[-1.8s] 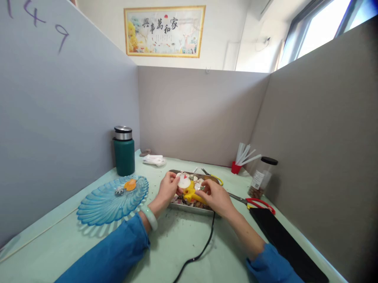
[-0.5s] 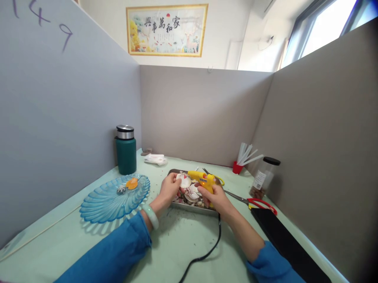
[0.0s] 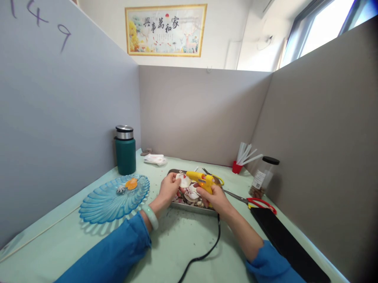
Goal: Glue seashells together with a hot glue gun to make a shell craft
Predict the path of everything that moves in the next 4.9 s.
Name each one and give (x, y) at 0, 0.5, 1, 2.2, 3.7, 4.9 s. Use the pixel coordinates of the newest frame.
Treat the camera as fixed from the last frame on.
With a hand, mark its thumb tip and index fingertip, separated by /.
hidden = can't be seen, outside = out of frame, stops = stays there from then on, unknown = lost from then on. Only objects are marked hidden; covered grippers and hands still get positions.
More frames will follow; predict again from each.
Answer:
yellow hot glue gun: (204, 181) (204, 180) (204, 180) (204, 180) (198, 196) (198, 196)
white seashell with pink markings: (184, 181) (183, 181) (184, 181) (182, 178) (192, 187) (189, 189)
left hand: (182, 179)/(182, 178) (181, 179)/(181, 177) (183, 179)/(183, 178) (181, 178)/(180, 177) (195, 182)/(196, 182) (191, 178)/(191, 184)

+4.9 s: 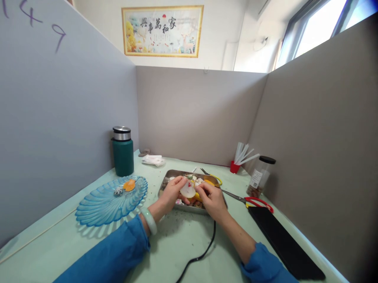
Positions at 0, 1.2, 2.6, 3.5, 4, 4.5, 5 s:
left hand: (189, 178)/(190, 185) (194, 183)/(194, 184) stops
right hand: (197, 187)/(198, 195) (198, 186)/(199, 194) (196, 187)/(198, 194) (197, 190)/(193, 186) stops

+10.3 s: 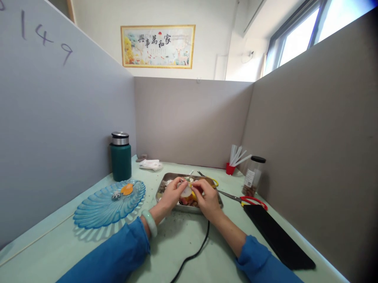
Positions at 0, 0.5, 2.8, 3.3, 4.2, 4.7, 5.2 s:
right hand: (194, 188)/(192, 188) (244, 158)/(250, 153) unknown

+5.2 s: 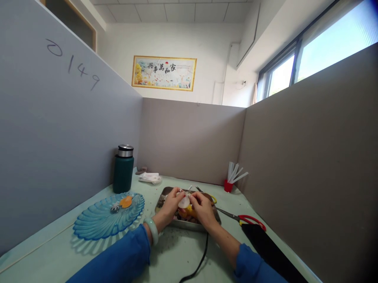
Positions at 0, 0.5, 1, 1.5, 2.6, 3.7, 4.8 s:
white seashell with pink markings: (184, 201) (184, 203) (184, 202) (184, 202) (183, 201) (174, 196) (186, 197)
metal tray of seashells: (187, 210) (187, 210) (187, 210) (187, 210) (187, 210) (189, 210) (189, 218)
left hand: (187, 192)/(184, 195) (187, 191)/(187, 195) (188, 193)/(186, 195) (187, 191)/(185, 195) (185, 191)/(184, 194) (178, 187)/(175, 191) (188, 185)/(186, 189)
right hand: (191, 196)/(190, 201) (192, 196)/(191, 200) (192, 197)/(189, 195) (191, 195)/(188, 196) (190, 193)/(187, 196) (186, 210)/(189, 214) (193, 188)/(192, 191)

